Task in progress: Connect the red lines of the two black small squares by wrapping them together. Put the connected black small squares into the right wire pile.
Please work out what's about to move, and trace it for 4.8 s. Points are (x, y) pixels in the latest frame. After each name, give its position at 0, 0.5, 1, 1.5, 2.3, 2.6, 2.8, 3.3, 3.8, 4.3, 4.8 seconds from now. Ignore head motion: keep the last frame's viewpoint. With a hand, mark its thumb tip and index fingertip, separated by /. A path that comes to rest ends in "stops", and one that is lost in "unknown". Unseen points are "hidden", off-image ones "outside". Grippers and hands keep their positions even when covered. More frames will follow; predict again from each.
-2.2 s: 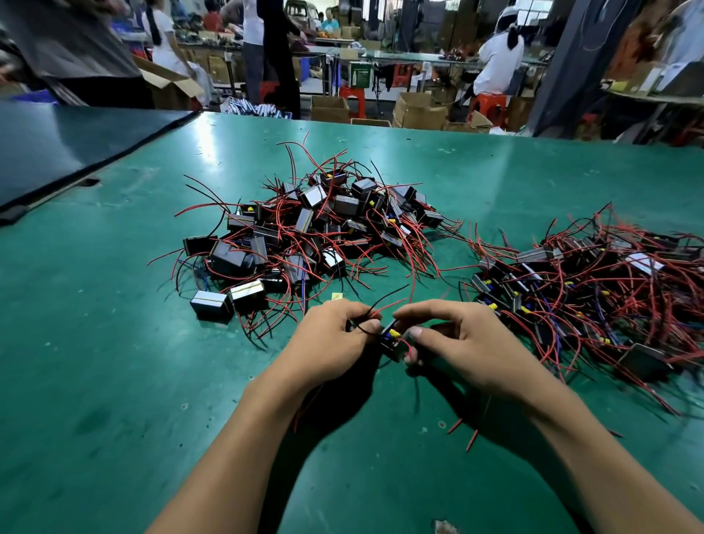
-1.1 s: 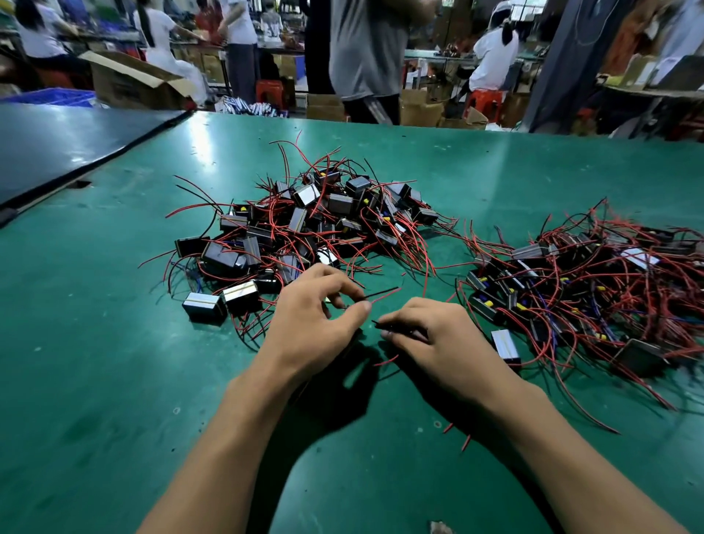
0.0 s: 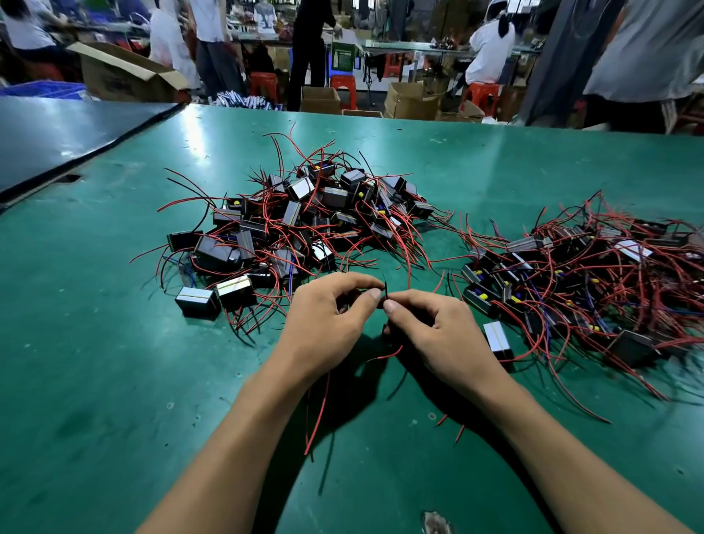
small black box module with red and black wires: hidden hidden (396, 328) (402, 329) (400, 332) (402, 332) (403, 335) (405, 341) (407, 329) stops
left hand: (373, 289)/(382, 286) (380, 289)/(382, 284) (382, 291)/(383, 287) (391, 300)/(392, 294) (382, 297)/(384, 295) (381, 298)/(384, 298) (383, 303)/(385, 302) (388, 306)/(389, 302) (358, 290)/(355, 274) (373, 314)/(376, 294) (362, 303)/(368, 286)
right hand: (387, 305)/(377, 306) (388, 304)/(378, 311) (391, 285)/(390, 283) (394, 287)/(403, 301) (389, 295)/(393, 307) (393, 299)/(391, 283) (396, 299)/(395, 301) (397, 299)/(400, 318) (416, 366)/(394, 367) (415, 370)/(401, 372) (401, 382)/(401, 377)

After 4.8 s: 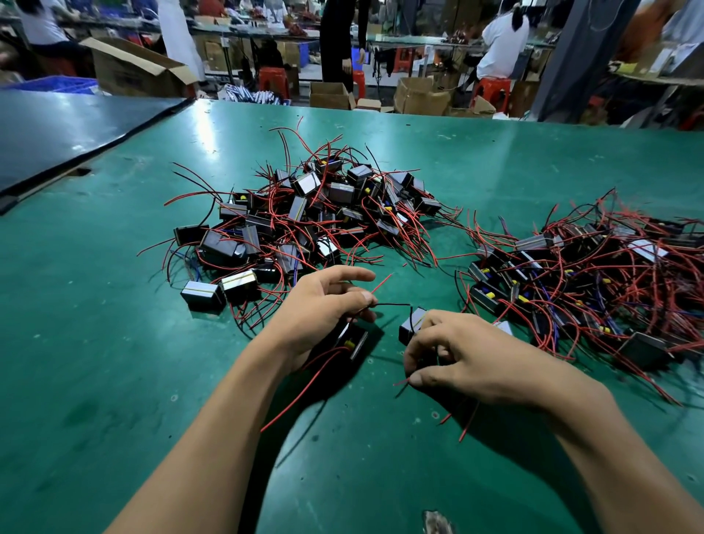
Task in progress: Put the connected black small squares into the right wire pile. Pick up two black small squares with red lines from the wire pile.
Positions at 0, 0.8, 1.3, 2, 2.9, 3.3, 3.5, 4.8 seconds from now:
small black box module with red and black wires: (352, 339) (354, 349) (349, 342) hidden (341, 345) (348, 357) stops
left hand: (367, 300)/(373, 282) (362, 285)/(373, 282) (369, 282)/(379, 277) (376, 282)/(385, 273) (351, 284)/(353, 280) (368, 274)/(379, 288) (389, 281)/(391, 288) (389, 304)/(393, 307)
right hand: (405, 380)/(405, 375) (419, 293)/(415, 281) (411, 296)/(408, 289) (402, 298)/(399, 296) (409, 300)/(407, 298) (410, 289)/(412, 283) (402, 290)/(406, 289) (401, 295)/(401, 288)

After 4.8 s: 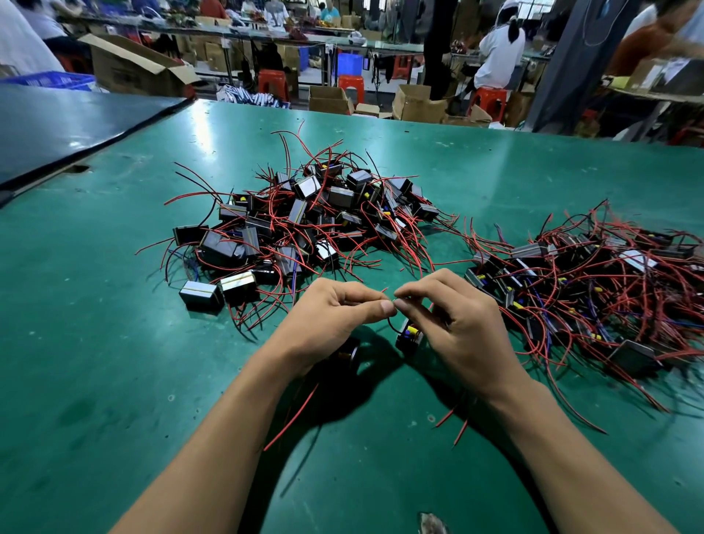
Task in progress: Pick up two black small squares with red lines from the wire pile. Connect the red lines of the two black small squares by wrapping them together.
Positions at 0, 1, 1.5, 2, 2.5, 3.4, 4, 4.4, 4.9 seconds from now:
small black box module with red and black wires: (410, 336) (417, 342) (415, 344) (414, 344) (410, 339) (406, 358) (408, 352) (400, 347) (407, 344)
left hand: (387, 308)/(391, 311) (389, 307)/(394, 309) (387, 313)/(389, 320) (390, 302)/(392, 299) (366, 303)/(368, 289) (399, 306)/(407, 299) (405, 302)/(407, 302) (399, 299)/(402, 305) (401, 306)/(401, 312)
right hand: (399, 299)/(400, 292) (402, 304)/(403, 300) (400, 309)/(399, 305) (398, 298)/(397, 312) (413, 308)/(411, 309) (403, 306)/(396, 315) (390, 313)/(395, 325) (412, 298)/(402, 275) (406, 304)/(400, 298)

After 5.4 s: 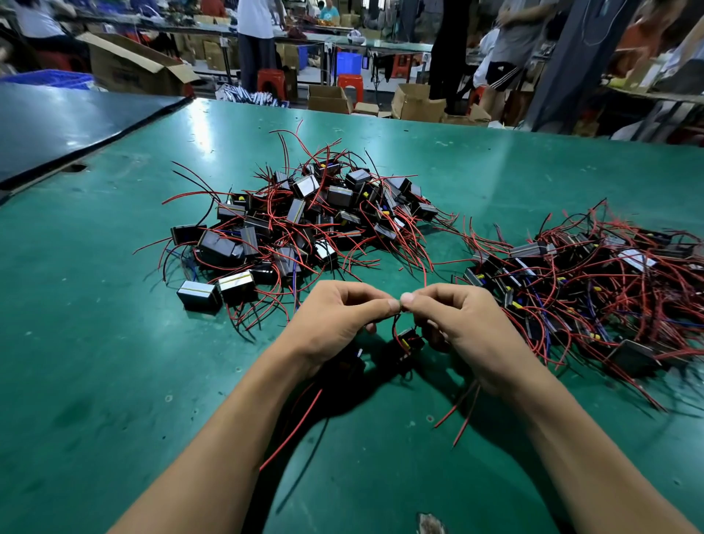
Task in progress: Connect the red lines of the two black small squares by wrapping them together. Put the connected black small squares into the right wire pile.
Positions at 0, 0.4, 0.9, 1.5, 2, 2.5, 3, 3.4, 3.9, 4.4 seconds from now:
small black box module with red and black wires: (350, 363) (345, 360) (345, 359) (344, 362) (343, 361) (343, 361) (354, 354) (467, 291) (456, 281) (456, 281)
small black box module with red and black wires: (408, 344) (406, 346) (409, 344) (411, 344) (409, 348) (410, 347) (409, 351) (530, 281) hidden hidden
small black box module with red and black wires: hidden hidden hidden hidden hidden hidden hidden hidden (341, 299) (319, 288)
left hand: (398, 305)/(396, 312) (392, 302)/(391, 313) (396, 306)/(396, 310) (401, 308)/(398, 314) (397, 301)/(397, 304) (390, 301)/(394, 312) (383, 287)/(391, 291) (369, 280)/(381, 278) (354, 300)/(366, 299) (330, 293)/(341, 289)
right hand: (402, 298)/(405, 316) (404, 303)/(404, 291) (404, 294)/(408, 314) (408, 301)/(410, 299) (405, 300)/(407, 300) (405, 301)/(405, 291) (419, 287)/(418, 296) (545, 262)/(543, 264) (351, 267)/(343, 262) (278, 201)/(312, 217)

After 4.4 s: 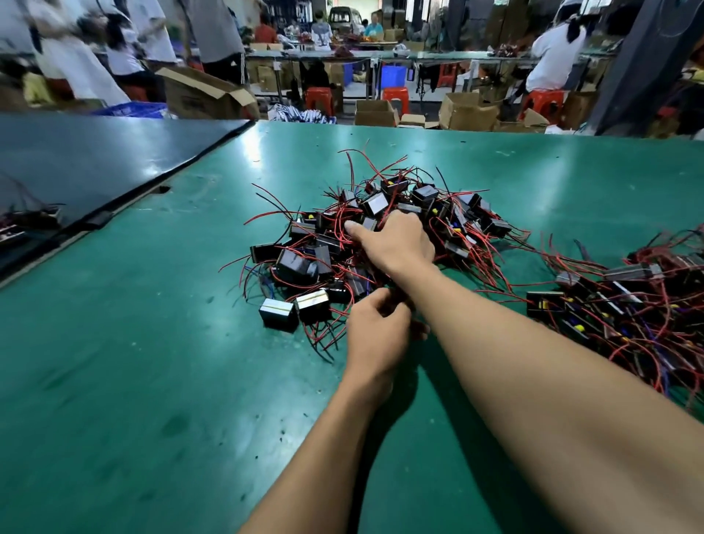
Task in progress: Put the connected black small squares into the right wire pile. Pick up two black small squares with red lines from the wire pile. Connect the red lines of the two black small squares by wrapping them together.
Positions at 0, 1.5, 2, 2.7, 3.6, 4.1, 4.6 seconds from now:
small black box module with red and black wires: (394, 308) (411, 320) (412, 316) (427, 324) (428, 335) (413, 335) hidden
small black box module with red and black wires: hidden (400, 261) (441, 252) (507, 306) (495, 373) stops
left hand: (405, 314)/(417, 310) (415, 326)/(419, 306) (417, 323)/(414, 300) (430, 336)/(439, 312) (432, 320)/(437, 313) (424, 333)/(432, 316) (467, 347)/(467, 345)
right hand: (349, 219)/(380, 235) (389, 277)/(395, 256) (429, 241)/(436, 254) (506, 298)/(486, 302) (497, 339)/(493, 328) (497, 381)/(473, 355) (488, 383)/(490, 379)

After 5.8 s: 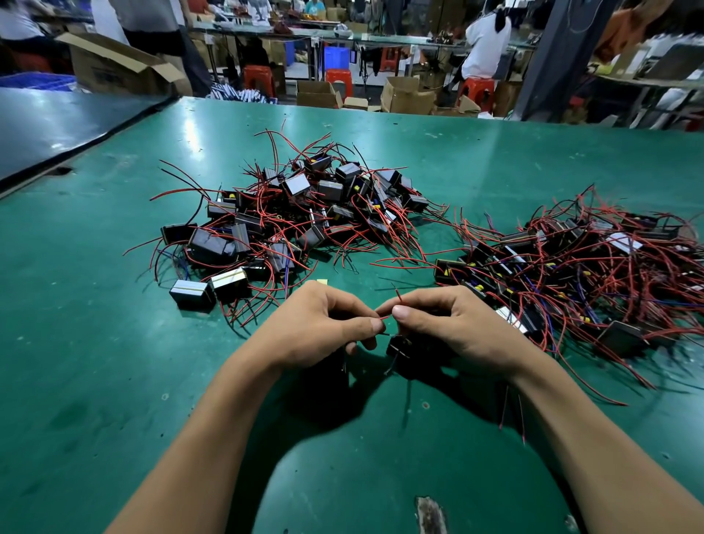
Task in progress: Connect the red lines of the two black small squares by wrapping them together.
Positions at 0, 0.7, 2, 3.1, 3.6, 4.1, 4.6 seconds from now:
left hand: (378, 325)/(380, 336) (370, 330)/(368, 338) (380, 303)/(379, 303) (383, 310)/(386, 310) (382, 308)/(384, 309) (380, 308)/(383, 309) (376, 311)/(380, 312)
right hand: (393, 312)/(378, 317) (382, 324)/(389, 328) (389, 310)/(386, 320) (385, 297)/(390, 298) (385, 301)/(391, 313) (383, 306)/(390, 316) (387, 313)/(383, 298)

